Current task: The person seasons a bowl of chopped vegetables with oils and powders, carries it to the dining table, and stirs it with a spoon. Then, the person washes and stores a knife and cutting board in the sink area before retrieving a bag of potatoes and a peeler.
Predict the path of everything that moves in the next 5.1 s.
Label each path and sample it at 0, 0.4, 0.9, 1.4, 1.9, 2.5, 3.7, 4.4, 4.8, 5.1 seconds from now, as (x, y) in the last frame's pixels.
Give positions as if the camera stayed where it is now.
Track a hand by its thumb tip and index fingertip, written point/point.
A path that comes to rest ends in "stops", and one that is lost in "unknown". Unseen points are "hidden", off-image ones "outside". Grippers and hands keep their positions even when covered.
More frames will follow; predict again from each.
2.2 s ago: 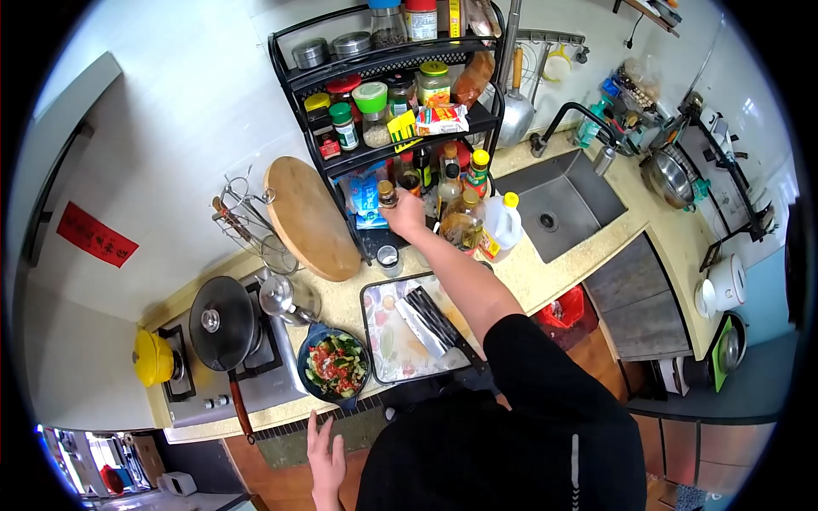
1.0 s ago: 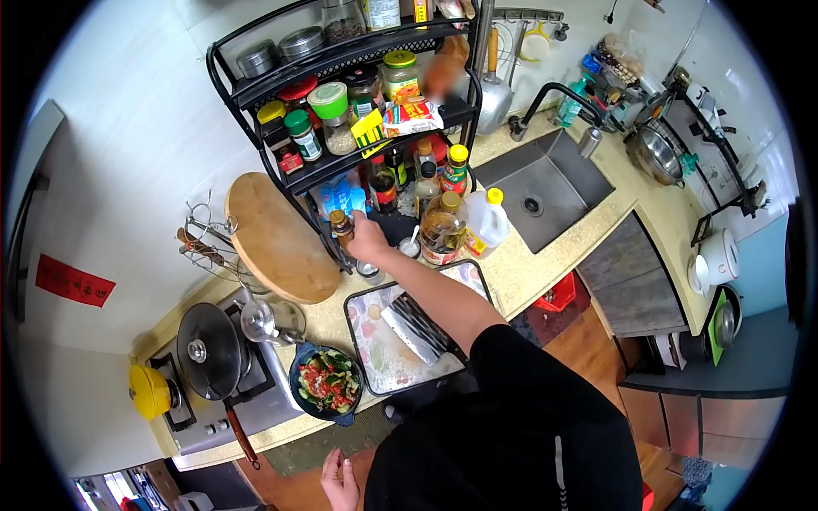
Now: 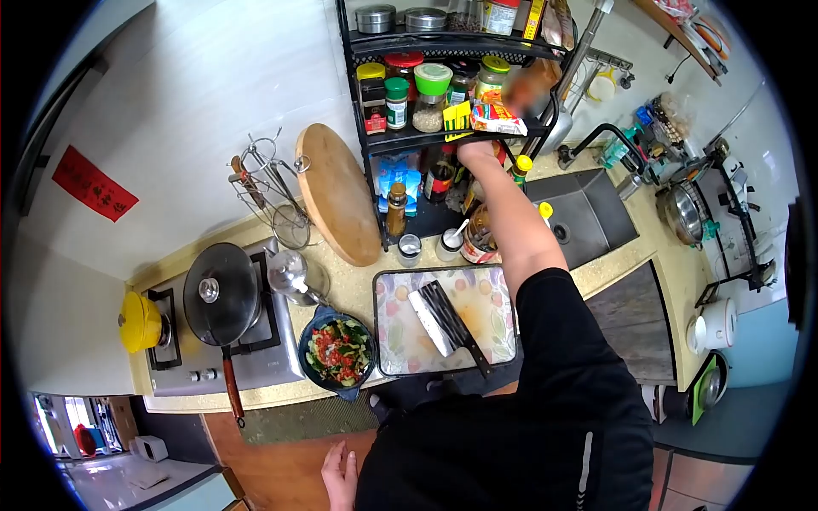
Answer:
dark vinegar bottle with green label: (460, 185) (460, 180) (461, 186) (451, 203) (442, 340) (458, 374) (428, 392) (408, 379) (396, 372) (384, 380)
left hand: (350, 455)/(343, 444) (351, 454)/(344, 442) (350, 456)/(343, 444) (350, 449)/(343, 436) (434, 372)/(414, 303) (440, 410)/(431, 375) (433, 411)/(425, 388) (418, 393)/(397, 373) (361, 410)/(349, 389) (364, 415)/(337, 394)
right hand: (459, 132)/(459, 115) (471, 151)/(471, 145) (471, 168)/(464, 155) (474, 180)/(461, 167) (494, 328)/(473, 319) (515, 385)/(498, 374) (424, 420)/(439, 409) (384, 415)/(396, 372) (389, 400)/(389, 370) (385, 400)/(382, 371)

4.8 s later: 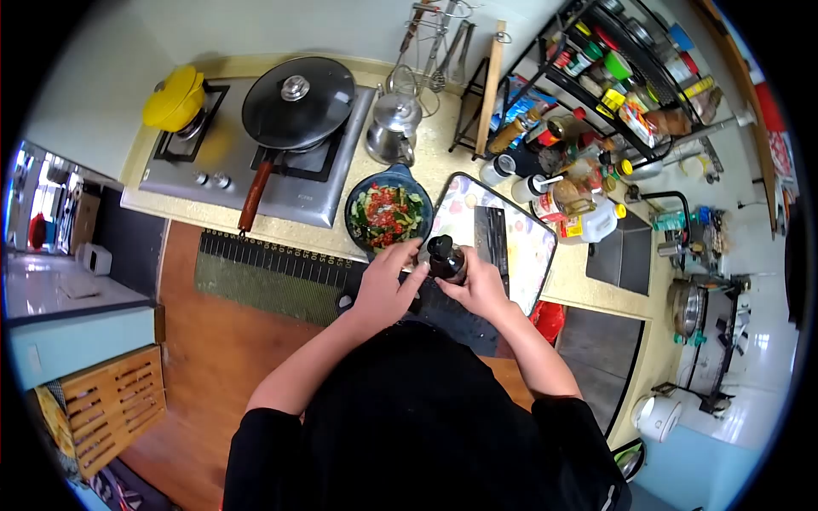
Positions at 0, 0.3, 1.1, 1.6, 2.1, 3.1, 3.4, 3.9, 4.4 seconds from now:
dark vinegar bottle with green label: (447, 262) (436, 261) (442, 254) (420, 239) (458, 246) (419, 243) (433, 224) (454, 233) (435, 229)
left hand: (424, 272)/(420, 244) (431, 276)/(419, 237) (429, 270)/(402, 235) (406, 252)/(373, 222) (446, 254)/(418, 219) (408, 261)/(372, 232) (384, 289)/(373, 263) (320, 315)/(320, 305) (315, 319)/(317, 310)
right hand: (440, 282)/(457, 251) (429, 282)/(443, 251) (435, 267)/(448, 244) (412, 250)/(422, 228) (450, 256)/(463, 236) (414, 254)/(421, 232) (425, 237)/(436, 216) (446, 241)/(454, 222) (413, 229)/(421, 207)

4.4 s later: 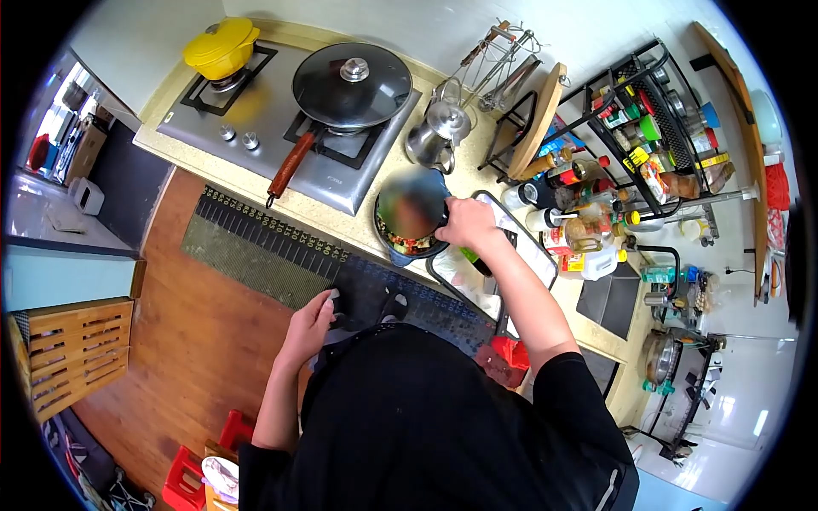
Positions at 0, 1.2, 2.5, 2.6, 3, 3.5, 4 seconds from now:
dark vinegar bottle with green label: (464, 238) (472, 248) (459, 254) (458, 252) (453, 240) (492, 256) hidden
left hand: (331, 303)/(331, 294) (341, 300)/(343, 291) (367, 291)/(365, 281) (367, 291)/(366, 281) (464, 322)/(477, 291) (499, 272)/(509, 233) (545, 288)/(566, 256)
right hand: (443, 233)/(454, 215) (465, 253)/(472, 235) (453, 261)/(462, 244) (451, 260)/(462, 242) (443, 258)/(462, 239) (454, 263)/(471, 245) (502, 258)/(522, 245)

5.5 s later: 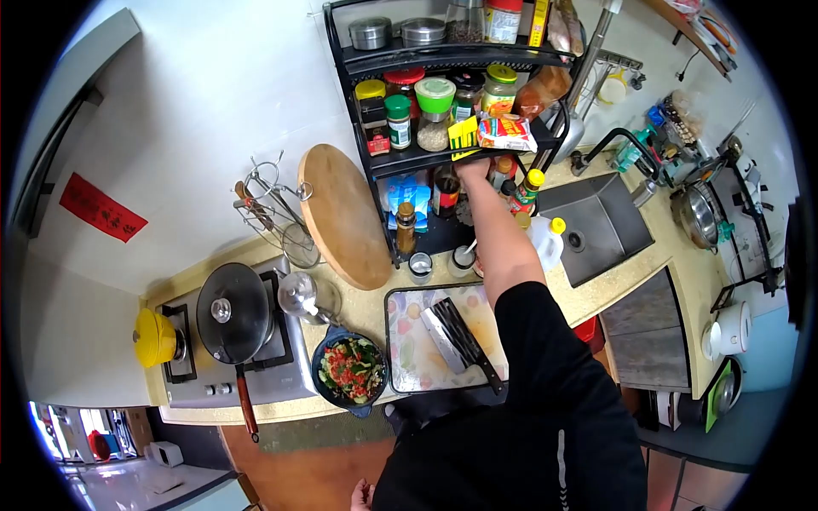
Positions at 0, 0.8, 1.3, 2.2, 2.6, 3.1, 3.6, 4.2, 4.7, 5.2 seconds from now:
slim amber oil bottle with gold cap: (405, 230) (405, 230) (442, 229) (471, 206) (474, 199) (474, 199) (474, 199) (474, 199) hidden hidden
dark vinegar bottle with green label: (465, 198) (471, 175) (471, 175) (471, 175) (471, 175) hidden hidden hidden hidden hidden
blue two-handled bowl of chopped vegetables: (350, 370) (350, 370) (350, 370) (350, 370) (350, 370) (350, 370) (347, 378) (348, 396) (507, 435) (625, 474)
left hand: (360, 487)/(370, 483) (364, 471)/(356, 462) (365, 476)/(359, 468) (372, 476)/(365, 468) (364, 460)/(361, 452) (356, 409)/(368, 406) (347, 413)/(353, 418) (320, 422)/(324, 426) (460, 428)/(456, 435) (622, 452)/(616, 455)
right hand: (459, 143)/(468, 137) (408, 206)/(423, 188) (446, 204)/(448, 196) (468, 193)/(472, 188) (514, 347)/(522, 344) (452, 392)/(456, 386) (377, 357)/(381, 352) (374, 368)/(382, 368) (543, 437)/(540, 439) (634, 485)/(627, 487)

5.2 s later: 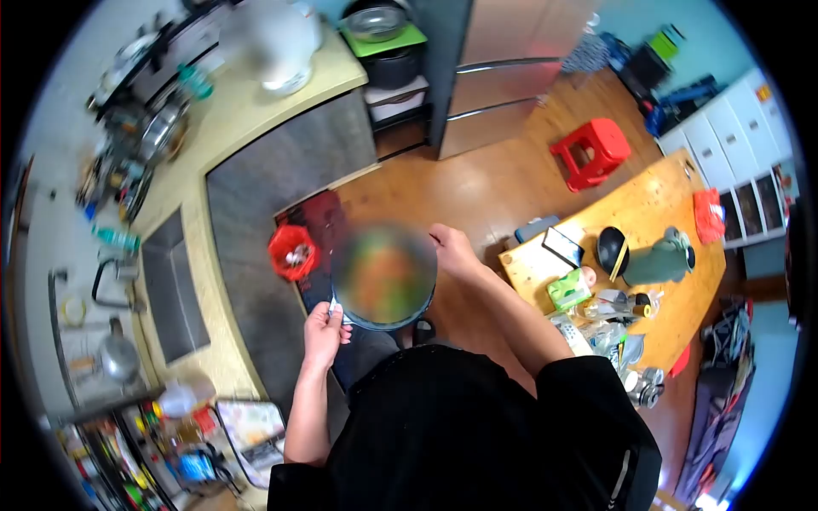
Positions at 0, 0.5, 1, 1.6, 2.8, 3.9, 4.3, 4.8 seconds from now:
blue two-handled bowl of chopped vegetables: (383, 275) (453, 147) (546, 119) (621, 140) (671, 200) (686, 210) stops
metal spoon: hidden hidden (680, 248) (680, 248) (680, 248) (687, 242) (693, 217) (691, 210)
left hand: (336, 304)/(339, 315) (413, 135)/(408, 143) (515, 98)/(510, 100) (608, 117)/(603, 117) (670, 189)/(667, 186) (683, 196)/(681, 194) (669, 171)/(666, 172) (627, 128)/(621, 125)
right hand: (416, 238)/(424, 244) (500, 155)/(498, 167) (572, 143)/(568, 152) (632, 169)/(626, 172) (664, 218)/(659, 217) (687, 233)/(688, 237) (694, 213)/(693, 215) (691, 207)/(692, 209)

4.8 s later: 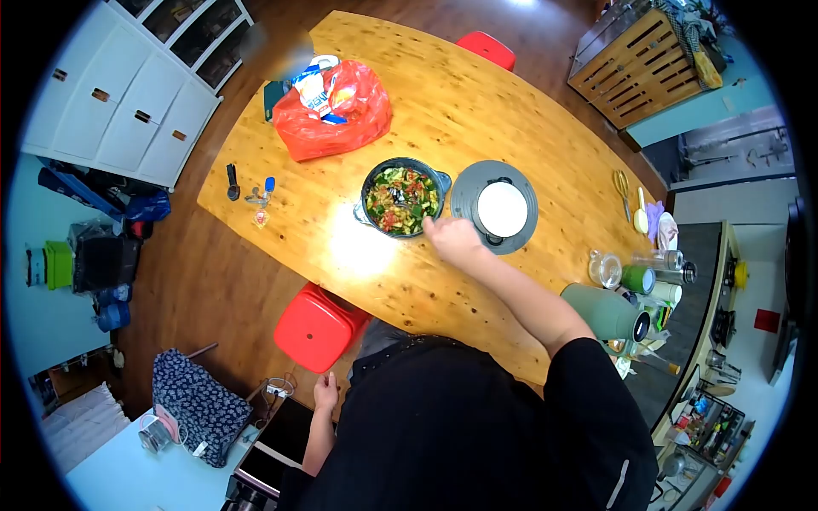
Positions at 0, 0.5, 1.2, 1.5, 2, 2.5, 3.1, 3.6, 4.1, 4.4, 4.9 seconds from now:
metal spoon: (412, 208) (410, 209) (416, 209) (413, 216) (402, 202) (421, 194) (416, 197) (411, 208) (419, 188) (423, 208) (414, 205)
left hand: (331, 372)/(334, 378) (331, 371)/(337, 380) (332, 372)/(338, 381) (333, 370)/(339, 378) (334, 381)/(340, 390) (333, 367)/(339, 372) (336, 379)/(342, 388) (334, 374)/(340, 382) (335, 377)/(341, 385) (326, 346)/(331, 351) (346, 305)/(347, 305)
right hand: (437, 233)/(436, 226) (426, 227)/(423, 219) (443, 227)/(442, 224) (442, 234)/(443, 230) (425, 207)/(426, 202) (445, 209)/(445, 206) (442, 217)/(441, 212) (434, 220)/(434, 216) (440, 194)/(441, 189) (446, 215)/(449, 213) (428, 216)/(427, 214)

